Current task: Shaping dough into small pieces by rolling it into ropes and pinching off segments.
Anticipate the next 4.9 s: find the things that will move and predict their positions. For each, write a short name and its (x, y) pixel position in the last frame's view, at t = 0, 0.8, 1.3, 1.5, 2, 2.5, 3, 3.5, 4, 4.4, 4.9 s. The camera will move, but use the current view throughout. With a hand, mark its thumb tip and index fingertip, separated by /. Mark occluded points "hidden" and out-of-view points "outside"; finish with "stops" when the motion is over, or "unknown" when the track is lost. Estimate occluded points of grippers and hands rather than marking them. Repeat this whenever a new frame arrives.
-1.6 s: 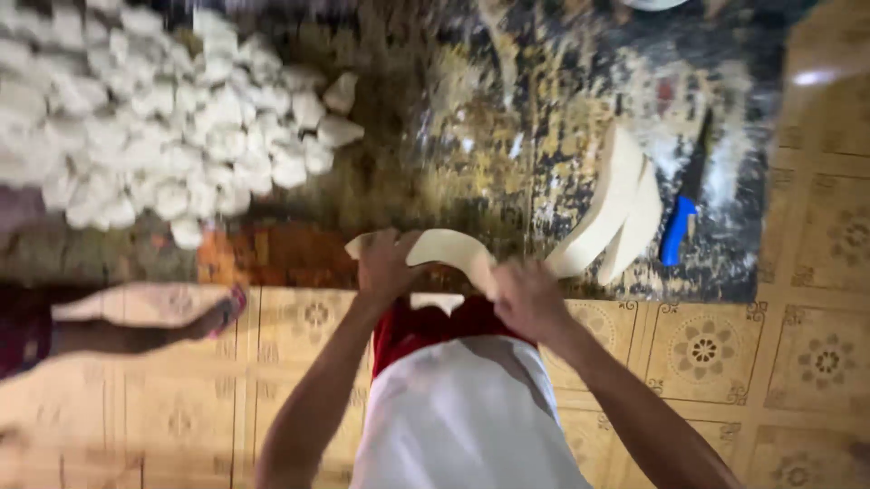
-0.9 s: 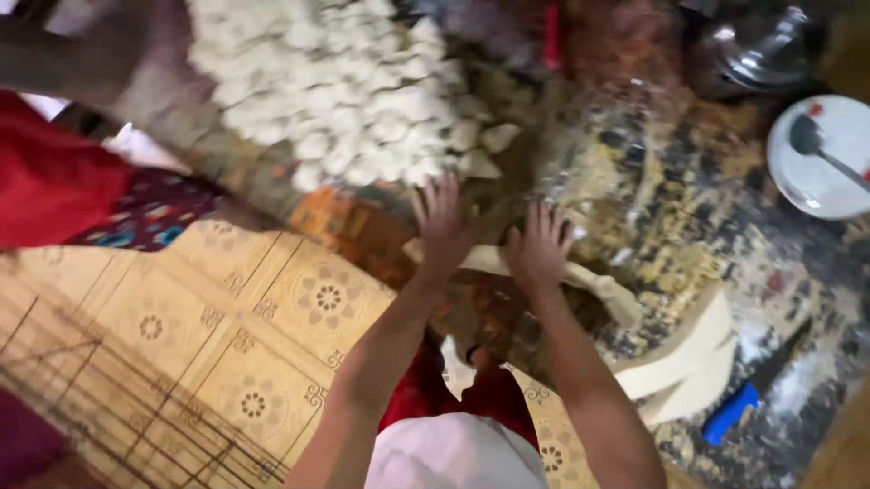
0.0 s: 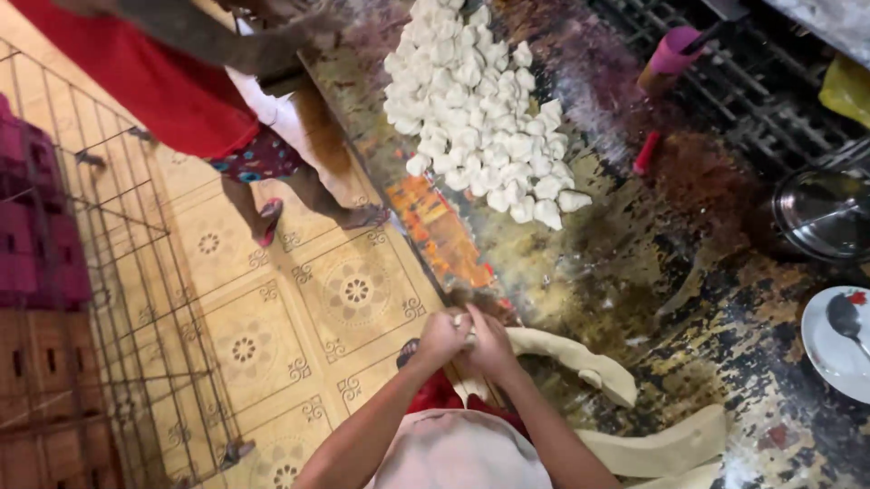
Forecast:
long dough strip: (555, 348) (548, 354) (548, 359) (554, 361) (543, 353) (544, 357) (538, 354) (545, 358) (507, 319) (508, 322) (532, 334)
left hand: (470, 314)/(467, 318) (476, 310)/(472, 273) (477, 304)/(470, 313) (477, 279)/(470, 284) (478, 317)/(478, 313) (479, 296)/(474, 300) (476, 325)/(482, 311) (490, 286)/(484, 295) (481, 280)/(474, 260) (477, 328)/(478, 307) (499, 303)/(487, 315)
right hand: (456, 346)/(468, 305) (465, 316)/(472, 289) (468, 334)/(474, 326) (467, 332)/(478, 332) (477, 332)/(484, 304) (465, 337)/(474, 335) (469, 335)/(472, 308) (484, 334)/(490, 330) (514, 286)/(526, 273) (477, 342)/(482, 317) (483, 334)/(488, 321)

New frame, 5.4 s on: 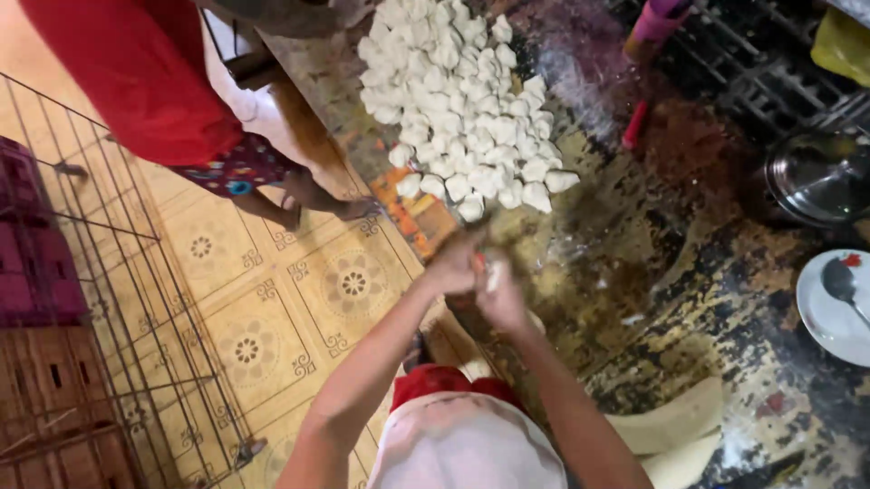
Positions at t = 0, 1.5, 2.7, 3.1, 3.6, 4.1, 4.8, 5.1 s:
long dough strip: (498, 283) (498, 332) (473, 319) (507, 354) (473, 313) (404, 310) hidden hidden
long curved dough strip: (669, 421) (669, 421) (669, 421) (669, 421) (669, 421) (669, 421) (669, 421) (674, 441)
left hand: (488, 277)/(487, 236) (493, 321)/(500, 311) (489, 253)/(468, 220) (506, 361)/(507, 346) (484, 304)/(476, 312) (515, 244)/(509, 204) (629, 440)/(620, 427) (716, 422)/(739, 403)
right hand: (475, 287)/(494, 261) (472, 338)/(482, 311) (457, 343)/(464, 320) (490, 368)/(494, 336) (469, 332)/(480, 325) (410, 304)/(426, 303) outside/(695, 486) (658, 456)/(691, 465)

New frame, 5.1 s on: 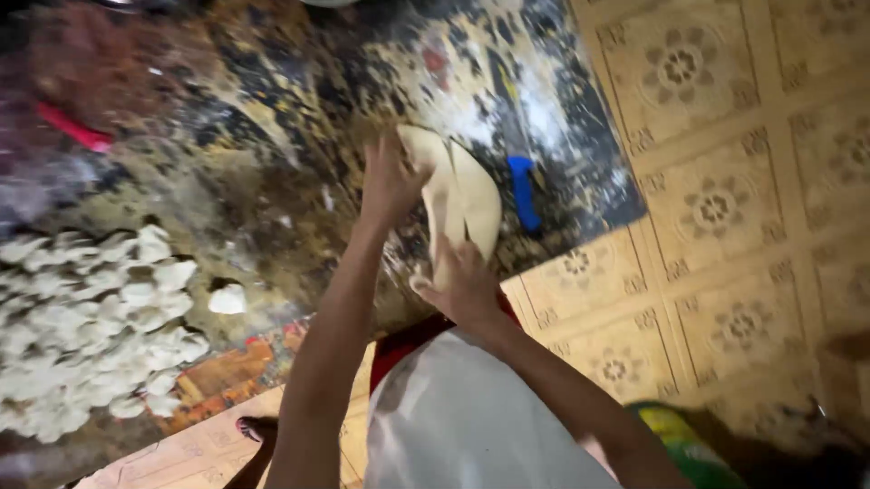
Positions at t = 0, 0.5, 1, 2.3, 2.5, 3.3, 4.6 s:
long curved dough strip: (440, 201) (394, 237) (345, 320) (339, 310) (354, 289) (358, 281) (341, 313)
left hand: (417, 166)/(399, 134) (345, 302)/(335, 295) (316, 373)/(296, 354) (290, 386)/(267, 370) (290, 380)/(278, 366) (273, 367)/(287, 363) (217, 401)/(180, 411)
right hand: (415, 285)/(443, 231) (413, 295)/(439, 255) (337, 357)/(313, 336) (302, 381)/(279, 354) (309, 374)/(288, 357) (308, 391)/(318, 369) (286, 412)/(282, 389)

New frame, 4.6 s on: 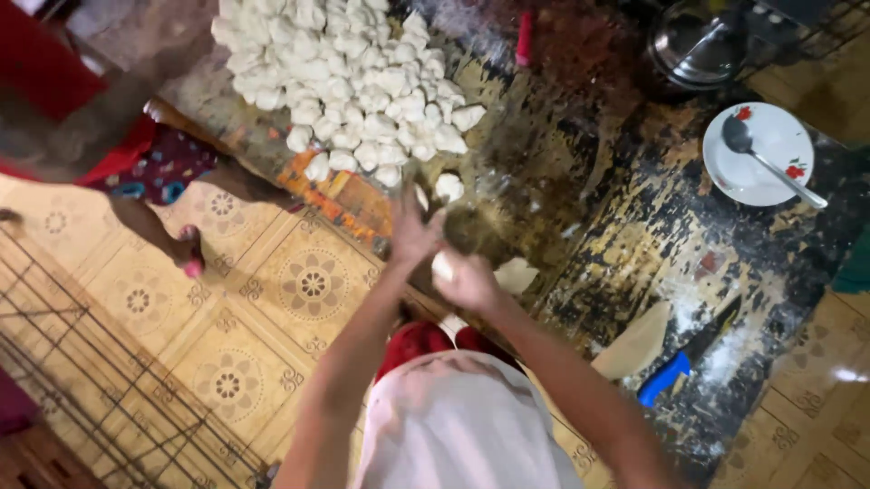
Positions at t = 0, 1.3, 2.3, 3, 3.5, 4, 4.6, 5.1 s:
long curved dough strip: (500, 277) (494, 267) (448, 256) (475, 265) (465, 254) (459, 272) (461, 265) (397, 245)
left hand: (443, 217)/(415, 191) (457, 253)/(451, 227) (444, 193)/(415, 152) (480, 259)/(477, 256) (469, 236)/(460, 245) (473, 266)/(471, 253) (468, 251)/(458, 270) (400, 205)/(395, 216)
right hand: (437, 274)/(448, 262) (447, 238)/(440, 248) (434, 265)/(444, 245) (466, 287)/(487, 241) (463, 277)/(472, 271) (460, 291)/(459, 262) (461, 288)/(466, 277) (391, 258)/(405, 252)

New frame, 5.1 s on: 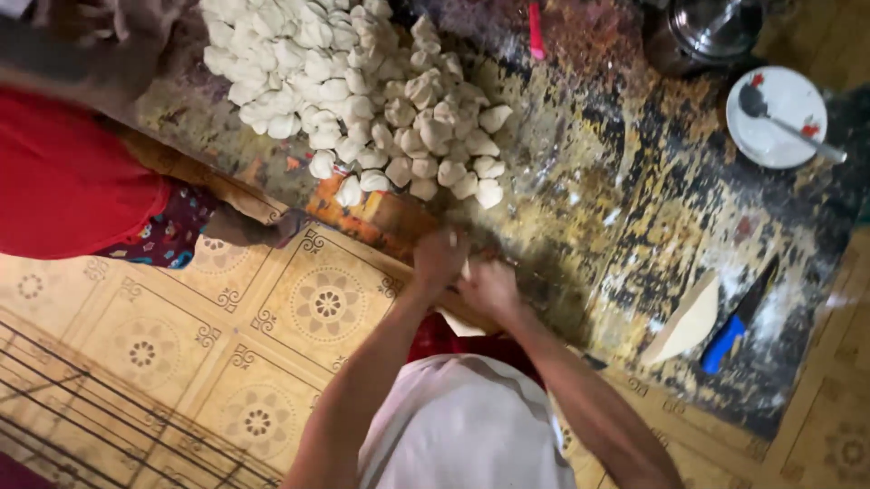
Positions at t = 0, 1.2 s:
short tapered dough strip: (687, 321) (651, 302)
left hand: (465, 229)/(458, 240) (656, 302)/(690, 260)
right hand: (463, 284)/(472, 274) (654, 319)/(665, 295)

